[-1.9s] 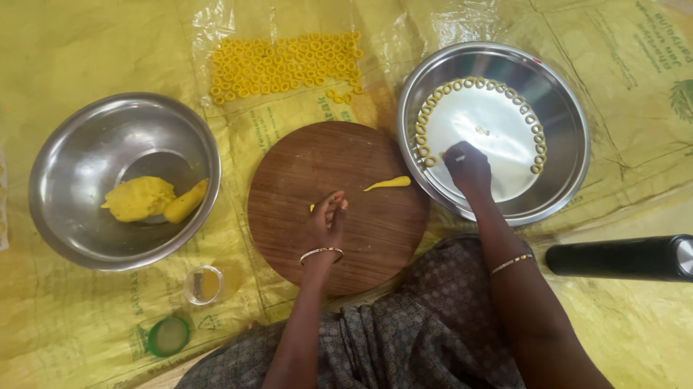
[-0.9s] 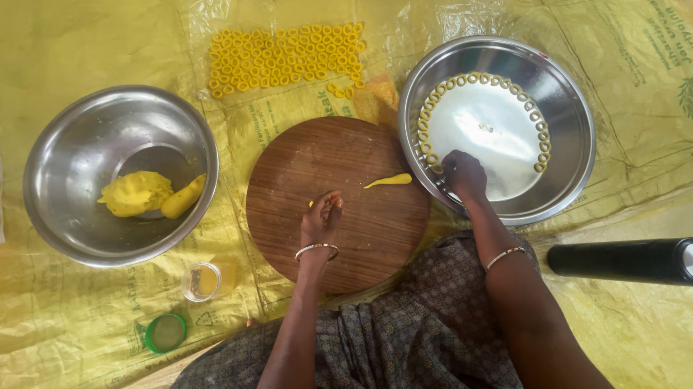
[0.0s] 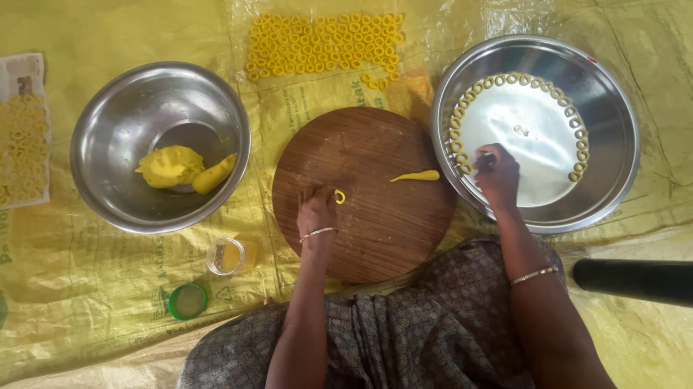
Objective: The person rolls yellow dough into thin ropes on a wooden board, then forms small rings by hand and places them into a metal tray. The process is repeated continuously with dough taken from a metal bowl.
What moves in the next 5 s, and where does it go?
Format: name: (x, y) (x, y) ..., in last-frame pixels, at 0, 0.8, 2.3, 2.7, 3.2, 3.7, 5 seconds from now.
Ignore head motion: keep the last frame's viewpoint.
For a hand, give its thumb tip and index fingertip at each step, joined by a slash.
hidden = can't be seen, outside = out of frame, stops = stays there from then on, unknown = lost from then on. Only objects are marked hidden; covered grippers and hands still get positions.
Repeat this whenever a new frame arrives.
small yellow dough ring: (339, 197) (363, 192) (387, 186) (479, 177) (479, 180) (479, 180) (441, 159)
left hand: (333, 196)/(330, 188) (357, 192)/(354, 188) (369, 196)/(370, 185) (369, 195)/(370, 188) (366, 195)/(370, 187) (365, 193)/(368, 187) (358, 189)/(362, 184)
right hand: (478, 156)/(475, 153) (379, 197)/(372, 188) (395, 188)/(393, 181) (486, 171)/(485, 168) (486, 179)/(486, 177) (489, 177)/(483, 176) (487, 213)/(496, 203)

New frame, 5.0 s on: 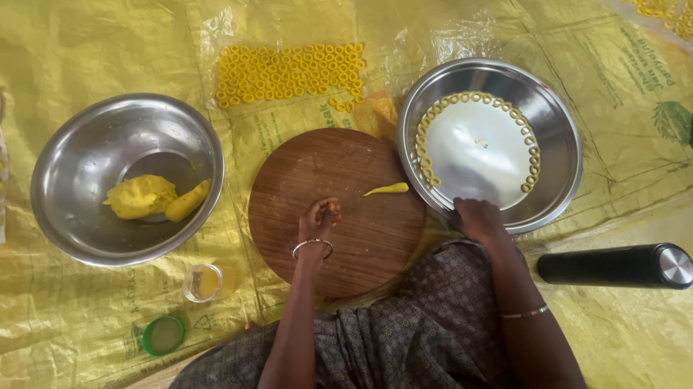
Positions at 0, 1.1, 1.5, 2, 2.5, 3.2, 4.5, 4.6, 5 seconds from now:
yellow dough rope: (389, 189) (327, 215) (326, 206) (326, 208) (326, 208) (325, 201) (335, 209) stops
left hand: (332, 205)/(335, 200) (276, 218)/(279, 210) (276, 212)/(279, 201) (277, 210)/(279, 199) (278, 209)/(280, 198) stops
right hand: (453, 219)/(460, 209) (346, 214)/(337, 197) (312, 242)/(310, 210) (316, 240)/(317, 206) (318, 245)/(317, 212) (314, 223)/(313, 191) (332, 242)/(331, 209) stops

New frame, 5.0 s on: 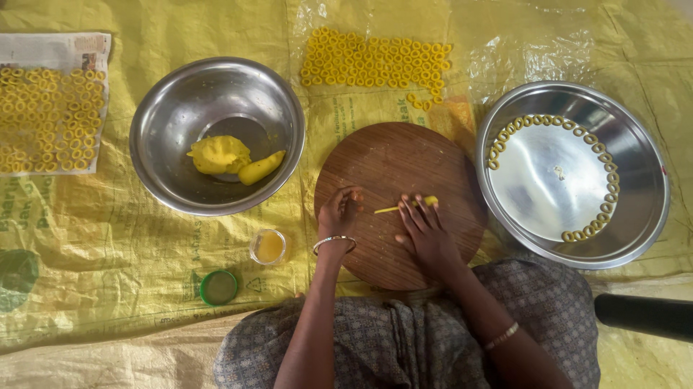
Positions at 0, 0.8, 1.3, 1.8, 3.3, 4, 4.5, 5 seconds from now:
left hand: (354, 198)/(359, 188) (355, 199)/(358, 192) (353, 202)/(358, 193) (355, 201)/(358, 193) (353, 203)/(355, 198) (352, 203)/(353, 197) (352, 206)/(355, 200) (357, 208)/(359, 203)
right hand: (396, 238)/(402, 204) (394, 220)/(402, 188) (397, 223)/(406, 191) (402, 223)/(411, 191) (414, 234)/(425, 200) (414, 211)/(428, 176) (419, 213)/(434, 178) (427, 218)/(440, 187)

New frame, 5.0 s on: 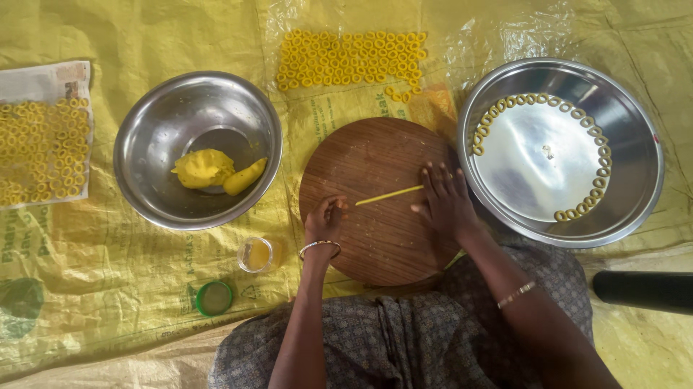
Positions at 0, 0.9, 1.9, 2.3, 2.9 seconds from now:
yellow dough rope: (405, 191) (415, 185) (421, 186) (433, 182) (436, 180)
left hand: (340, 203)/(343, 197) (373, 197)/(372, 189) (387, 193)/(382, 190) stops
right hand: (415, 206)/(427, 173) (415, 207)/(406, 197) (405, 200)/(399, 194) (400, 200)/(396, 197) (400, 200)/(396, 192)

